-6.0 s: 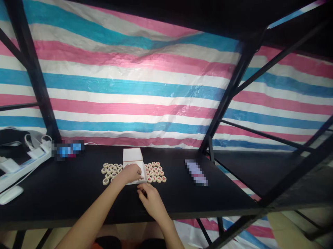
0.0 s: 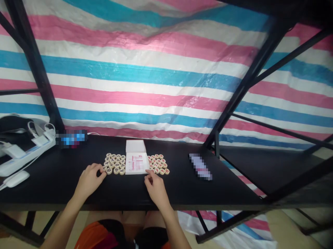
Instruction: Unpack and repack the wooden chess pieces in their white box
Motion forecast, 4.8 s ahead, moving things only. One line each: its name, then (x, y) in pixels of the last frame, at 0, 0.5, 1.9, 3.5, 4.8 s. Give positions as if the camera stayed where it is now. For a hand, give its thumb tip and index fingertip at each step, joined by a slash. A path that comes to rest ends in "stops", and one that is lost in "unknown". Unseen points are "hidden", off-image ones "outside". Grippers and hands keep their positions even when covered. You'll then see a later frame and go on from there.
folded paper chessboard with red print: (137, 163) (137, 163) (135, 164) (154, 149) (154, 149)
left hand: (104, 171)/(102, 175) (104, 170)/(105, 170) (111, 175)/(110, 161) (113, 172)/(115, 171) unknown
right hand: (147, 177)/(144, 171) (147, 177)/(143, 171) (135, 166)/(136, 160) (171, 161)/(169, 159) (168, 172)/(167, 174)

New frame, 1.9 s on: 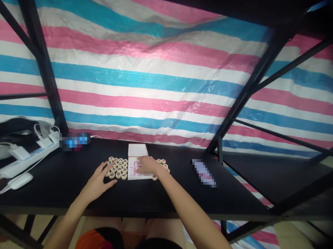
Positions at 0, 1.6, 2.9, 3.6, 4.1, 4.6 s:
folded paper chessboard with red print: (138, 168) (156, 153) stops
round wooden chess piece, red character: hidden hidden hidden hidden (150, 164) (132, 162)
left hand: (113, 179)/(112, 165) (116, 176)/(117, 175) unknown
right hand: (137, 170)/(138, 164) (173, 166)/(172, 164) (171, 178)/(170, 179) (171, 178)/(170, 179) (150, 166)/(150, 167) (132, 163)/(132, 163)

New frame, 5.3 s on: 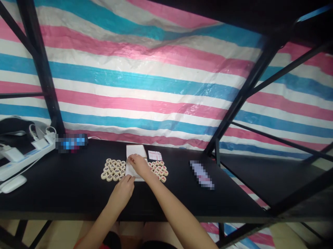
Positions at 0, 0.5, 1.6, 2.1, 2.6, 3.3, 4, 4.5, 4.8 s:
round wooden chess piece, red character: hidden (151, 163) (134, 163) stops
round wooden chess piece, red character: hidden hidden hidden hidden hidden (162, 163) (167, 162) (171, 158) (142, 162)
right hand: (131, 160)/(128, 159) (151, 163)/(148, 164) (134, 164)/(133, 164) (134, 164)/(133, 162) (134, 163)/(135, 161) (142, 160)/(141, 159) (170, 163)/(167, 164) (170, 161)/(169, 160) (144, 164)/(142, 164)

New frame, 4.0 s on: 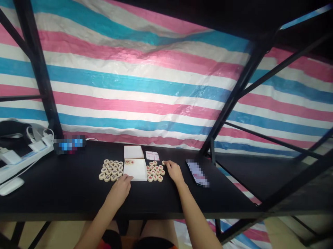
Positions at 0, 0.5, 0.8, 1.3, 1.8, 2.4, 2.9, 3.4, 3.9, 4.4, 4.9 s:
round wooden chess piece, red character: (164, 163) (168, 158) (140, 163) (137, 163) stops
round wooden chess piece, red character: hidden hidden hidden hidden (155, 162) (142, 162) stops
round wooden chess piece, red character: hidden hidden hidden hidden hidden hidden (161, 168) (167, 168) (143, 169) stops
right hand: (167, 163)/(164, 164) (167, 161)/(166, 160) (141, 165)/(140, 164) (149, 160)/(146, 160) (155, 161)/(155, 163) (143, 164)/(141, 164) (167, 166)/(159, 163) (168, 166)/(165, 165) (143, 170)/(140, 170) (164, 169)/(160, 167) (164, 170)/(162, 170)

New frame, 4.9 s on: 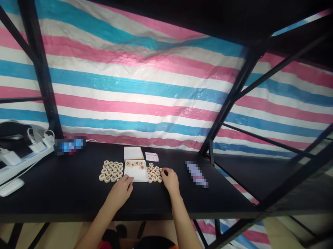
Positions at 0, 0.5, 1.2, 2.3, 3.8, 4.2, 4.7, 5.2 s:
round wooden chess piece, red character: (162, 172) (152, 169) (136, 168) stops
round wooden chess piece, red character: hidden hidden hidden (157, 169) (133, 167) stops
round wooden chess piece, red character: (151, 165) (151, 165) (151, 165) (151, 165) hidden hidden (152, 164) (128, 167)
right hand: (163, 171)/(161, 171) (153, 168)/(151, 166) (136, 168)/(134, 168) (168, 176)/(158, 169) (135, 167)/(133, 168) (136, 166)/(135, 167) (152, 162)/(149, 160) (129, 167)/(127, 167)

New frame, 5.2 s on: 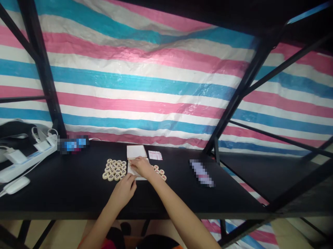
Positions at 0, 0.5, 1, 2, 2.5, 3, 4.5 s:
round wooden chess piece, red character: (161, 172) (161, 172) (168, 170) (141, 171) (142, 170) (145, 169) hidden
right hand: (132, 165)/(130, 165) (169, 173)/(163, 171) (168, 167)/(166, 169) (141, 173)/(140, 173) (143, 172)/(140, 172) stops

